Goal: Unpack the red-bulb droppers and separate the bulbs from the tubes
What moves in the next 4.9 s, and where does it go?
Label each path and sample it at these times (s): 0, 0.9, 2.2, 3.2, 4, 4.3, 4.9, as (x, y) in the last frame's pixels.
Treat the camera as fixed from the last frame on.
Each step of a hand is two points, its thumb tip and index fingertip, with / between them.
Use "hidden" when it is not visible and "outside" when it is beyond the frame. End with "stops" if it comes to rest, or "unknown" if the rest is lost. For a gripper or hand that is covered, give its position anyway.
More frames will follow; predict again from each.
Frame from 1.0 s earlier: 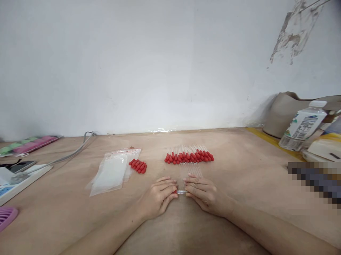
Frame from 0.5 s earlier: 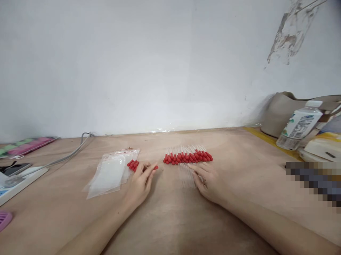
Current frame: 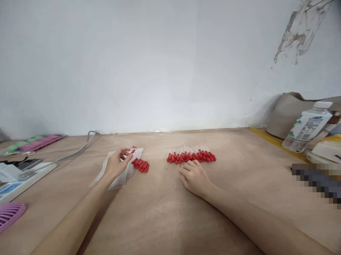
red rubber bulb: hidden hidden (174, 184) (179, 189) (176, 194) (176, 194) (135, 153)
clear dropper tube: hidden hidden (188, 184) (188, 190) (187, 194) (187, 195) (184, 166)
left hand: (132, 154)/(130, 150) (158, 162)/(158, 162) (169, 187)/(171, 187) (180, 192)/(185, 185) (178, 196)/(183, 192) (176, 195)/(180, 192) (135, 157)/(136, 151)
right hand: (182, 172)/(181, 175) (179, 174)/(182, 171) (192, 190)/(187, 176) (186, 194)/(179, 186) (191, 195)/(186, 194) (197, 196)/(190, 193) (189, 170)/(183, 169)

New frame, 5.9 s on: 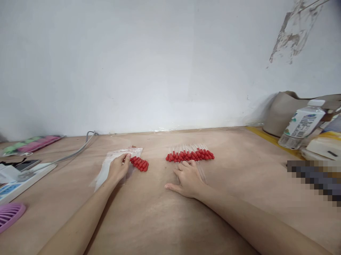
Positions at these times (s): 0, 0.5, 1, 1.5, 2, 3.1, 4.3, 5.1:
red rubber bulb: (167, 158) (167, 158) (168, 155) (169, 183) (172, 184) (172, 188) (137, 152) (134, 158)
clear dropper tube: hidden hidden (173, 148) (182, 181) (182, 184) (180, 188) (177, 165) (176, 170)
left hand: (130, 155)/(132, 157) (168, 161)/(165, 160) (170, 156)/(168, 157) (163, 186)/(165, 184) (175, 188)/(180, 181) (173, 191)/(178, 188) (136, 155)/(136, 149) (140, 158)/(139, 158)
right hand: (166, 187)/(177, 178) (193, 178)/(194, 176) (201, 176)/(199, 177) (185, 190)/(179, 176) (184, 186)/(179, 183) (185, 191)/(180, 189) (180, 167)/(176, 167) (164, 184)/(173, 177)

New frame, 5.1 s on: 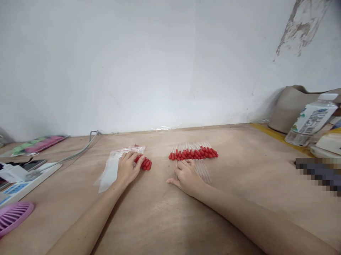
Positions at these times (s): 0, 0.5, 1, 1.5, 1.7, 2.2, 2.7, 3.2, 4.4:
red rubber bulb: hidden hidden (175, 154) (165, 163) (168, 173) (178, 179) (184, 186) (185, 185) (182, 188)
clear dropper tube: hidden hidden hidden (175, 154) (178, 162) (193, 175) (196, 184) (197, 184) (191, 188)
red rubber bulb: hidden hidden hidden (171, 160) (175, 172) (180, 170) (180, 170) (171, 156) (174, 155)
clear dropper tube: hidden hidden hidden hidden (187, 173) (190, 177) (189, 178) (180, 149) (175, 148)
left hand: (143, 157)/(142, 157) (155, 161)/(155, 159) (179, 151)/(175, 154) (168, 164)/(167, 166) (165, 176)/(166, 177) (174, 184)/(176, 180) (179, 171)/(183, 168) (169, 157)/(170, 157) (182, 192)/(186, 185)
right hand: (168, 182)/(177, 175) (174, 177)/(181, 175) (200, 174)/(199, 178) (202, 172)/(197, 163) (199, 176)/(194, 165) (193, 181)/(197, 164) (196, 184)/(194, 182) (198, 183)/(195, 182) (188, 188)/(187, 189)

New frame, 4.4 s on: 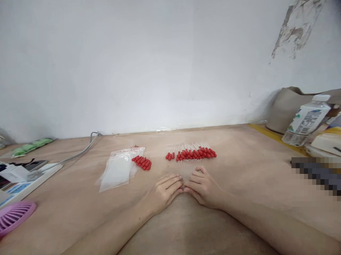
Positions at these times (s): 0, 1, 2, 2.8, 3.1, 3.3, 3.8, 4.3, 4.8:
red rubber bulb: (181, 186) (178, 191) (128, 146) (133, 155) stops
clear dropper tube: (189, 187) (188, 192) (179, 167) hidden hidden hidden hidden hidden hidden
red rubber bulb: (173, 155) (173, 155) (173, 155) (173, 155) (173, 155) (173, 155) (173, 154) (167, 164) (176, 185)
clear dropper tube: (175, 148) (175, 148) (175, 148) (175, 148) (175, 148) (175, 148) (175, 147) (175, 155) (186, 184)
left hand: (181, 191)/(185, 183) (176, 192)/(181, 189) (128, 148)/(126, 145) (167, 171)/(167, 171) (176, 171)/(176, 170) (176, 168)/(175, 169) (174, 156)/(173, 156) (164, 168)/(165, 168) (170, 190)/(175, 188)
right hand: (187, 187)/(186, 188) (200, 193)/(191, 192) (180, 170)/(179, 171) (173, 172)/(178, 172) (194, 168)/(195, 170) (204, 169)/(205, 173) (204, 172)/(204, 177) (205, 171)/(199, 162) (188, 186)/(184, 183)

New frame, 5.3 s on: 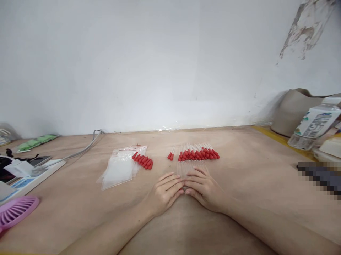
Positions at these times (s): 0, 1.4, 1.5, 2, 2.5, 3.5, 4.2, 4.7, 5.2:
red rubber bulb: (181, 187) (145, 155) (135, 152) (134, 149) (138, 150) hidden hidden hidden hidden
clear dropper tube: (189, 188) (211, 162) (211, 164) (210, 168) hidden hidden hidden hidden hidden
red rubber bulb: (172, 157) (172, 157) (172, 157) (172, 157) (172, 157) (172, 172) (183, 183) (181, 186) (146, 157)
clear dropper tube: (175, 149) (175, 149) (175, 149) (175, 149) (175, 149) (186, 171) (191, 185) (192, 187) (213, 162)
left hand: (181, 192)/(187, 185) (144, 159)/(147, 154) (136, 156)/(137, 151) (133, 152)/(131, 148) (144, 150)/(143, 150) (173, 174)/(174, 173) (185, 187)/(189, 182) (179, 189)/(184, 186) (151, 156)/(151, 151)
right hand: (187, 191)/(182, 187) (216, 166)/(212, 162) (215, 167)/(211, 165) (210, 169)/(206, 164) (208, 169)/(205, 165) (208, 173)/(207, 155) (191, 187)/(186, 183) (203, 189)/(195, 188) (217, 167)/(212, 164)

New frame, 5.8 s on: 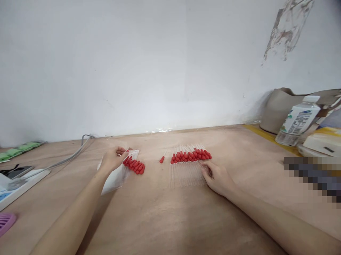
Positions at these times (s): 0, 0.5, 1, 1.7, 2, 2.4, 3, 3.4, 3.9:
red rubber bulb: (162, 159) (162, 159) (160, 159) (172, 192) (175, 192) (175, 194) (174, 198) (169, 191) (157, 173)
clear dropper tube: (166, 152) (166, 152) (167, 152) (184, 187) (185, 189) (185, 192) (184, 195) (205, 163) (205, 167)
left hand: (128, 152)/(125, 152) (132, 151)/(131, 152) (160, 159)/(157, 160) (171, 189)/(172, 186) (177, 191)/(183, 185) (178, 194)/(182, 190) (177, 198)/(182, 195) (167, 192)/(172, 186) (153, 174)/(158, 165)
right hand: (204, 169)/(202, 168) (203, 168)/(201, 168) (204, 166)/(202, 165) (187, 188)/(182, 184) (186, 190)/(181, 185) (185, 193)/(179, 190) (189, 197)/(183, 195) (209, 165)/(204, 164) (208, 168)/(204, 168)

